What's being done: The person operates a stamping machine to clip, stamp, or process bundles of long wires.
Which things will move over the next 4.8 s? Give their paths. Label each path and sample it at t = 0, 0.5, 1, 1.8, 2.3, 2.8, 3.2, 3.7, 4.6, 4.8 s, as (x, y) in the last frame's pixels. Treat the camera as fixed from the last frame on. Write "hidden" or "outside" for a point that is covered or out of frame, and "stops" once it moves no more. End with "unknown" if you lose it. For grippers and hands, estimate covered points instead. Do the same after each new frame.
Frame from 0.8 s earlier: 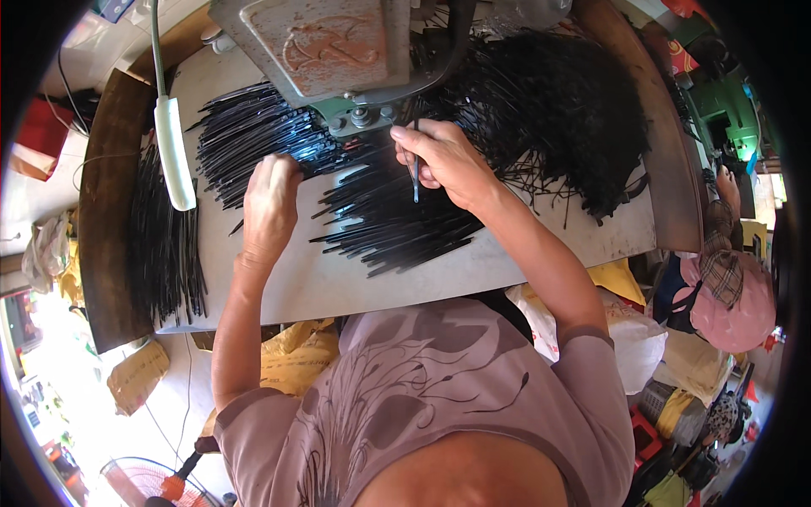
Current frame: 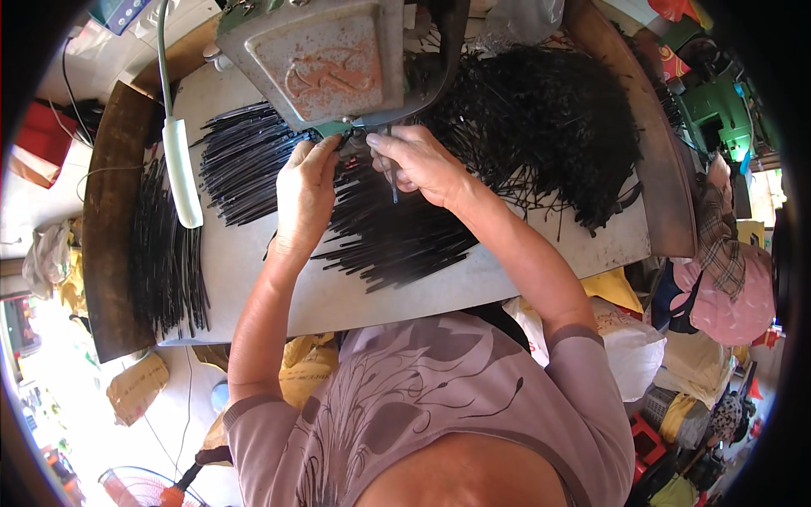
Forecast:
long black plastic strip: (307, 190) (305, 190) (304, 190) (298, 189) (335, 220) (358, 210) (363, 187) (342, 137) (346, 131) (347, 130)
short black plastic strip: (392, 167) (392, 167) (392, 167) (390, 167) (352, 169) (392, 171) (390, 156) (381, 128) stops

